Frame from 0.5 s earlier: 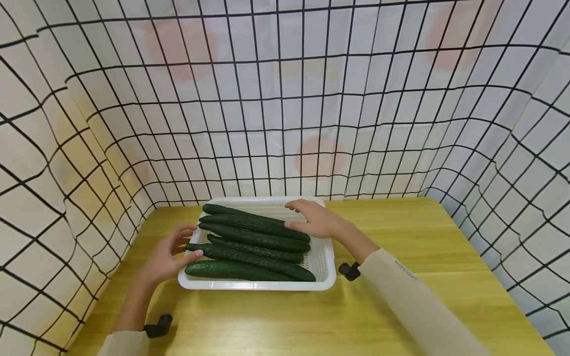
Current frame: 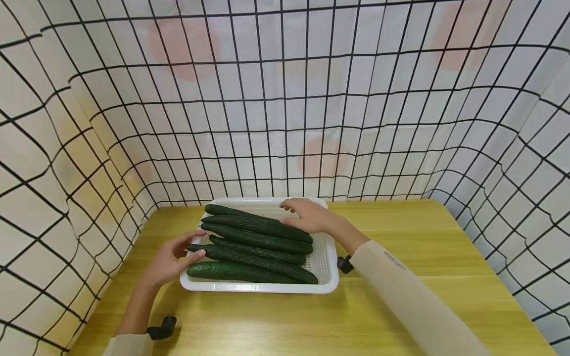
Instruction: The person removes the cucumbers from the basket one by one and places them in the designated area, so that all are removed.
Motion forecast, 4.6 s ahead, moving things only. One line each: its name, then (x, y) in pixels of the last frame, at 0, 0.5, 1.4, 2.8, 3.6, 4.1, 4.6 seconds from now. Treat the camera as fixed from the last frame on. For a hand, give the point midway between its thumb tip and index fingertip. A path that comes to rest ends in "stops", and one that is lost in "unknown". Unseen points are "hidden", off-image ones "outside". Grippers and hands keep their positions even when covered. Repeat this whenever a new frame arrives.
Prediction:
dark green cucumber: (256, 225) (256, 225) (256, 225) (257, 222) (261, 203) (301, 202) (341, 205)
right hand: (285, 213) (288, 210) (268, 220) (266, 222) (280, 203) (316, 203) (355, 205)

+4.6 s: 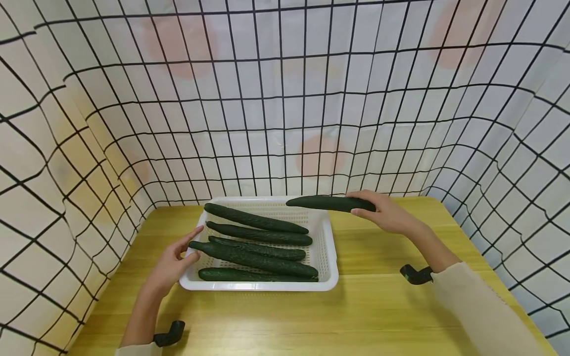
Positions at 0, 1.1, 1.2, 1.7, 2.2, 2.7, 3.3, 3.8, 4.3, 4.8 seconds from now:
dark green cucumber: (339, 204) (381, 215) (381, 216) (381, 217) (381, 213) stops
right hand: (354, 203) (388, 213) (385, 213) (382, 214) (383, 209) (375, 202) (328, 186) (286, 185) (271, 201) (267, 213)

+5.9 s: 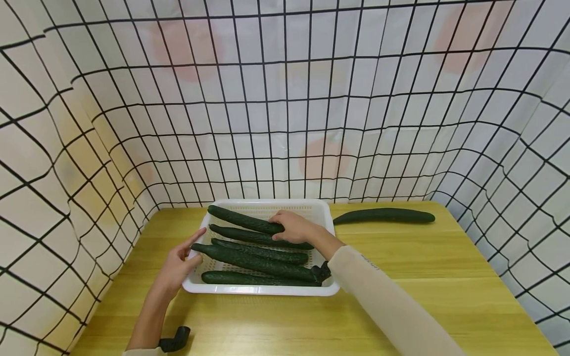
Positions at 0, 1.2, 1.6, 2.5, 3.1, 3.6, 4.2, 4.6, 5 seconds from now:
dark green cucumber: (259, 225) (258, 225) (256, 214) (275, 203) (303, 206) (340, 203) (385, 213) (393, 220) (391, 227)
right hand: (274, 229) (274, 227) (273, 214) (295, 202) (323, 204) (360, 202) (404, 212) (410, 222) (403, 226)

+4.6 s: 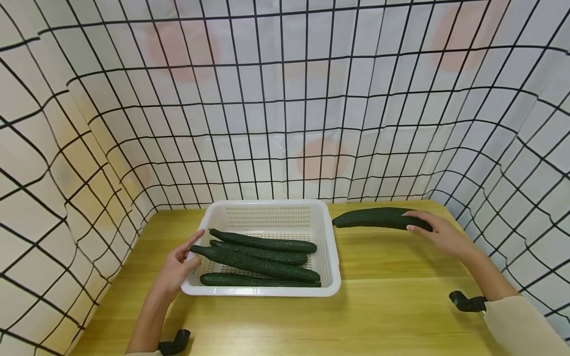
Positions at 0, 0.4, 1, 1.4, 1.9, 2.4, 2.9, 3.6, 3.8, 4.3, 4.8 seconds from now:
right hand: (408, 221) (402, 225) (397, 225) (396, 223) (382, 210) (355, 204) (320, 200) (282, 204) (277, 206) (267, 217) (269, 230)

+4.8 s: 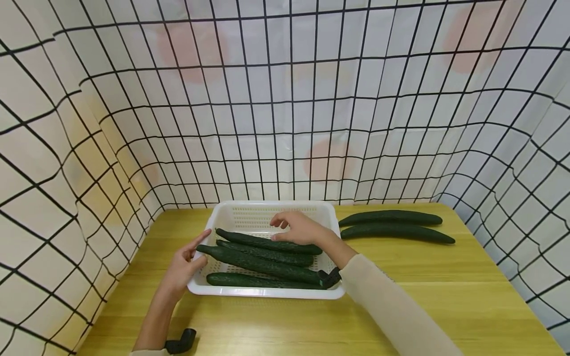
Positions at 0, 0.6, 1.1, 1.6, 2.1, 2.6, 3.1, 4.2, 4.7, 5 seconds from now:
dark green cucumber: (268, 244) (268, 244) (267, 245) (267, 235) (267, 230) (267, 219) (282, 216) (343, 218) (381, 218) (398, 220)
right hand: (275, 231) (280, 245) (281, 247) (282, 235) (282, 227) (282, 219) (299, 215) (361, 217) (396, 219) (414, 222)

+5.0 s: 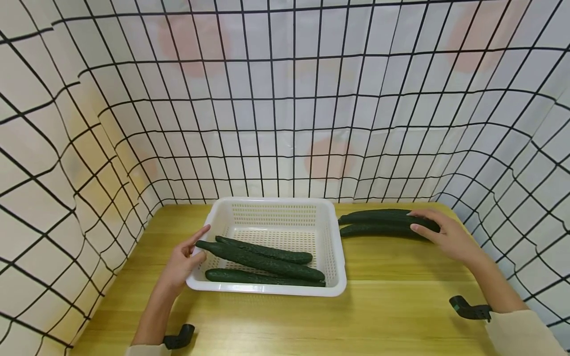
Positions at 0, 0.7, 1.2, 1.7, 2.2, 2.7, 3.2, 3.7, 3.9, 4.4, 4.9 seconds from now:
dark green cucumber: (398, 220) (396, 232) (396, 235) stops
right hand: (413, 221) (405, 232) (401, 233) (400, 229) (375, 220) (350, 210) (314, 217) (291, 231) (286, 234) (282, 245) (285, 254)

